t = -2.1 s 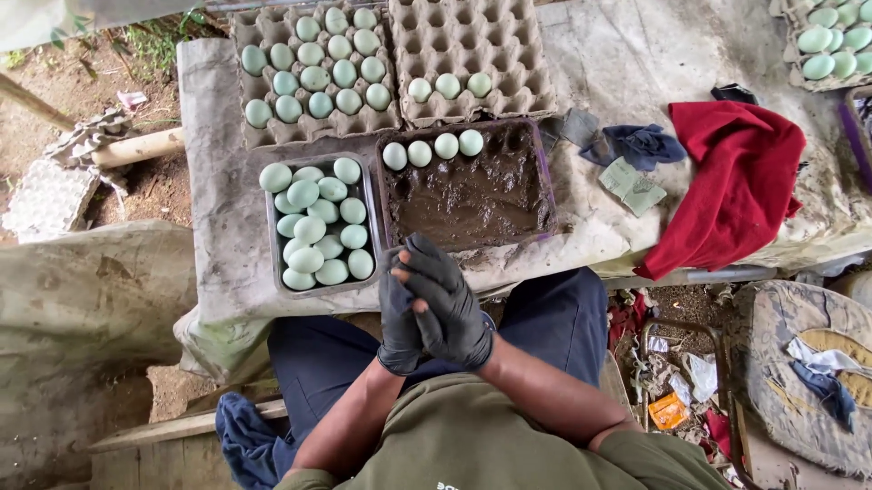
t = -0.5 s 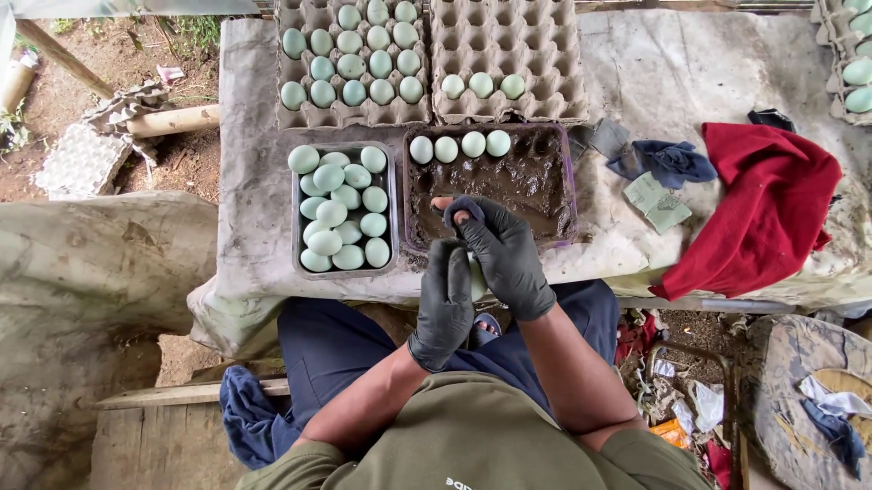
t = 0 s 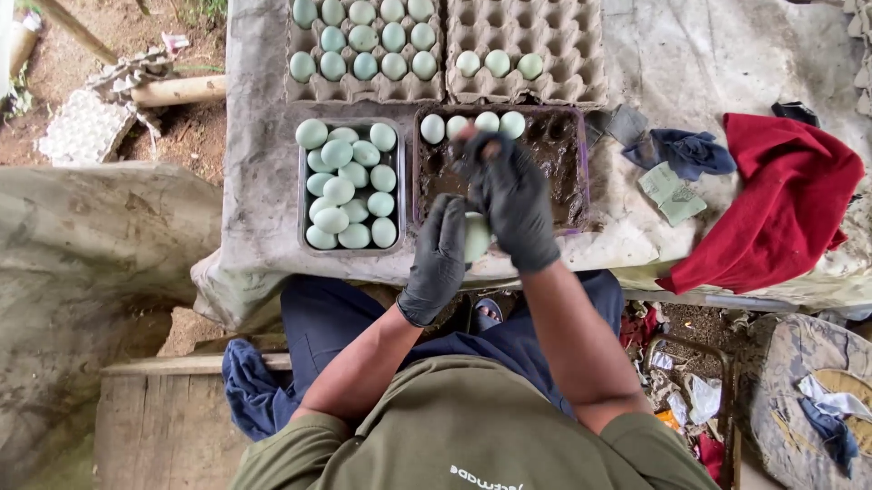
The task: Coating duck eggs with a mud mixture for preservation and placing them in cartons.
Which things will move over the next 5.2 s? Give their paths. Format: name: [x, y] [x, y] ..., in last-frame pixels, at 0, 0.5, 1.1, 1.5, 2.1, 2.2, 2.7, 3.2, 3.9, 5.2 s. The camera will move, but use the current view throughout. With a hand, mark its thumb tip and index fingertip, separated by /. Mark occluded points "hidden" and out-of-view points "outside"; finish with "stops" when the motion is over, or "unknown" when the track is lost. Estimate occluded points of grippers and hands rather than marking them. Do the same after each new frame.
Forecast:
dark blue wiping cloth: [482, 147] [456, 173] [465, 210] [450, 275] [527, 214] [517, 219] [524, 213] [485, 266] [603, 118] [550, 157]
pale green duck egg: [474, 237] [487, 264] hidden hidden [490, 252] [490, 260] [501, 272] [471, 235] [565, 109] [558, 65]
left hand: [450, 199]/[468, 197] [466, 221]/[481, 216] [450, 219]/[469, 202] [439, 211]/[454, 203] [485, 233]/[488, 223] [485, 228]/[488, 220] [495, 253]/[507, 234] [461, 213]/[463, 218] [491, 254]/[497, 239] [349, 168]/[334, 135]
right hand: [477, 139]/[462, 140] [445, 178]/[440, 168] [457, 218]/[451, 207] [434, 260]/[439, 235] [518, 212]/[511, 206] [507, 216]/[500, 206] [521, 205]/[502, 200] [474, 256]/[479, 222] [556, 125]/[578, 134] [565, 122]/[544, 120]

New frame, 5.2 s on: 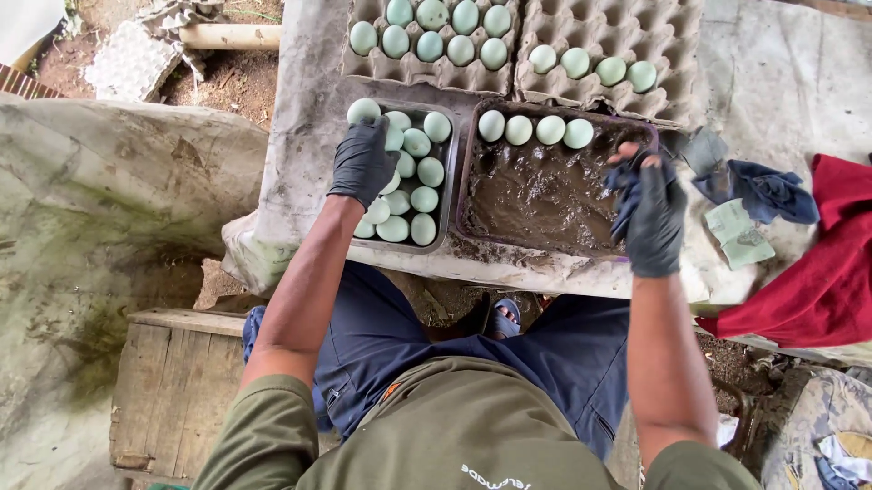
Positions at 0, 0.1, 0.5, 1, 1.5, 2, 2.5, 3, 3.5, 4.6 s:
dark blue wiping cloth: [625, 188] [613, 211] [548, 261] [548, 244] [541, 286] [534, 321] [702, 166] [704, 78] [694, 122] [554, 341]
pale blue-green duck egg: [391, 139] [391, 135] [490, 213] [528, 299] [510, 258] [533, 274] [680, 139] [689, 79] [683, 82] [683, 82]
pale green duck egg: [364, 112] [364, 112] [364, 112] [364, 112] [364, 112] [364, 112] [364, 112] [364, 112] [364, 110] [488, 38]
left hand: [397, 155]/[387, 119] [401, 150]/[385, 121] [504, 225]/[486, 175] [536, 315]/[538, 266] [522, 271]/[516, 226] [548, 299]/[542, 241] [519, 305]/[516, 251] [416, 276]/[409, 250] [369, 135]/[353, 108] [506, 54]/[487, 29]
right hand: [654, 153]/[626, 144] [643, 181]/[616, 169] [532, 255]/[526, 232] [533, 227]/[522, 230] [541, 277]/[534, 255] [546, 277]/[540, 252] [659, 147]/[694, 129] [679, 82]/[703, 70] [712, 59]/[702, 85] [535, 332]/[534, 329]

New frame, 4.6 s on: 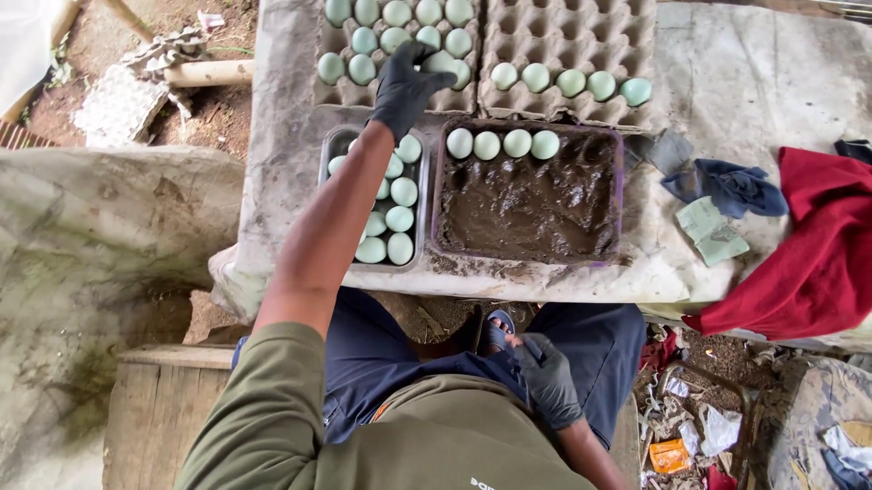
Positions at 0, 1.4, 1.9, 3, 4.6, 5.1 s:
dark blue wiping cloth: [531, 351] [535, 351] [526, 350] [527, 322] [478, 304] [490, 351]
pale green duck egg: [439, 64] [502, 51] stops
pale green duck egg: [407, 148] [407, 148] [409, 145] [477, 282] hidden [459, 283]
left hand: [457, 78]/[438, 56] [465, 49]/[474, 25] [405, 156]/[404, 136] [480, 273]/[483, 264] [484, 302]/[483, 247] [439, 261]/[448, 215]
right hand: [512, 344]/[511, 340] [521, 344]/[521, 344] [511, 345]/[514, 344] [530, 307]/[518, 295] [479, 323]/[469, 297] [484, 360]/[485, 344]

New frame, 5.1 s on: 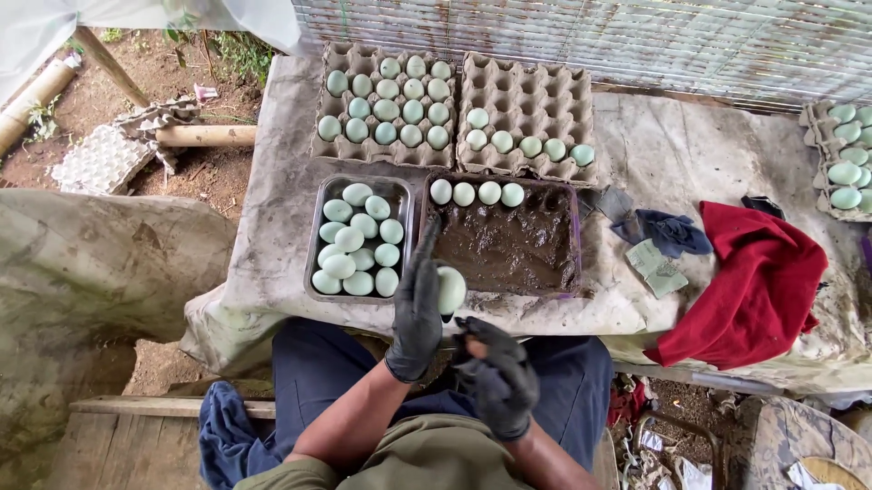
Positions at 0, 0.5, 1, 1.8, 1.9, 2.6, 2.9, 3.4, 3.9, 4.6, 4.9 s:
dark blue wiping cloth: [477, 348] [485, 309] [462, 334] [526, 316] [465, 336] [496, 248] [533, 268] [462, 289] [477, 305] [451, 277] [460, 280]
pale green duck egg: [448, 289] [447, 286] [446, 284] [477, 307] [475, 300] [461, 266] [455, 249] [467, 269] [477, 287] [475, 302] [492, 293]
left hand: [432, 267]/[438, 231] [484, 308]/[464, 256] [428, 260]/[453, 252] [479, 287]/[482, 288] [477, 281]/[480, 269] [485, 249]/[475, 200] [449, 232]/[446, 198] [431, 259]/[442, 238] [473, 275]/[472, 259] [460, 262]/[475, 255] [467, 294]/[476, 287]
right hand: [471, 358]/[473, 342] [496, 327]/[494, 289] [466, 349]/[464, 325] [515, 314]/[511, 298] [477, 329]/[471, 297] [511, 247]/[494, 225] [560, 248]/[561, 223] [471, 284]/[453, 253] [459, 303]/[472, 271] [451, 304]/[481, 275] [471, 284]/[482, 271]

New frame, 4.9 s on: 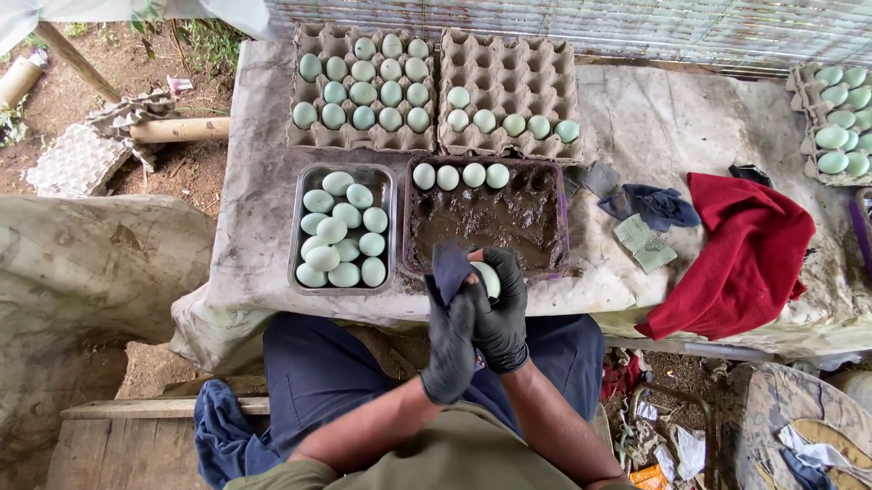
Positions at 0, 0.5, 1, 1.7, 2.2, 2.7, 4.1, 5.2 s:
dark blue wiping cloth: [450, 269] [439, 242] [418, 238] [459, 256] [460, 272] [485, 292] [444, 206] [471, 205]
pale green duck egg: [484, 280] [467, 286] [450, 292] [477, 284] [485, 300] hidden [462, 247] [460, 263]
left hand: [457, 284]/[466, 275] [447, 245]/[459, 230] [410, 243]/[420, 217] [443, 279]/[453, 245] [445, 297]/[451, 255] [467, 318]/[461, 272] [442, 241]/[431, 210] [448, 229]/[445, 197]
right hand: [461, 272]/[471, 259] [452, 296]/[449, 282] [445, 307]/[461, 273] [460, 304]/[487, 267] [472, 307]/[479, 271] [480, 294]/[487, 263] [455, 271]/[472, 222] [449, 283]/[468, 235]

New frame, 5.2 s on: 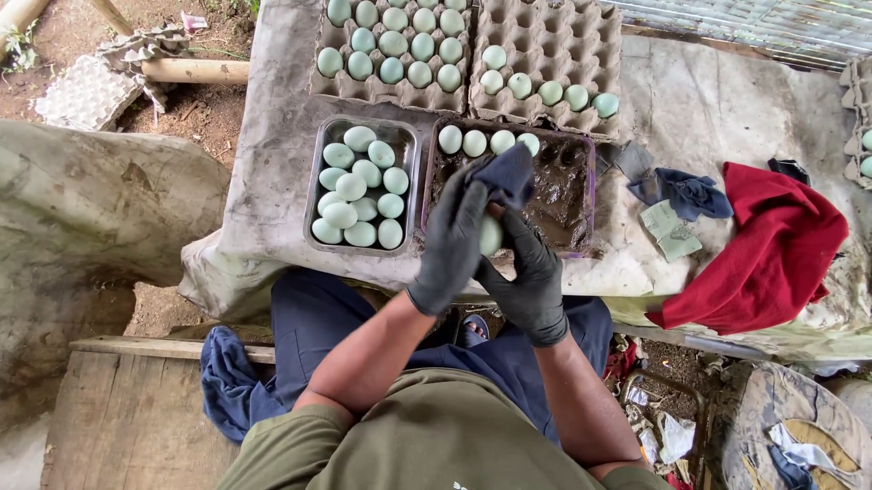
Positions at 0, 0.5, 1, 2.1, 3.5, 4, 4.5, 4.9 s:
dark blue wiping cloth: [505, 174] [508, 180] [490, 183] [482, 232] [442, 317] [426, 312] [435, 283] [452, 260]
pale green duck egg: [488, 234] [502, 232] [483, 247] [483, 267] [560, 121] [531, 54] [521, 60] [515, 50]
left hand: [480, 197]/[478, 163] [490, 225]/[473, 185] [469, 231]/[458, 201] [476, 223]/[486, 226] [424, 291]/[430, 293] [412, 293]/[420, 294] [411, 267]/[421, 267] [424, 244]/[430, 219]
right hand: [474, 253]/[499, 205] [482, 249]/[510, 204] [467, 265]/[497, 225] [483, 266]/[481, 233] [544, 134]/[569, 112] [518, 60]/[536, 45] [514, 63]/[533, 46] [480, 217]/[432, 220]

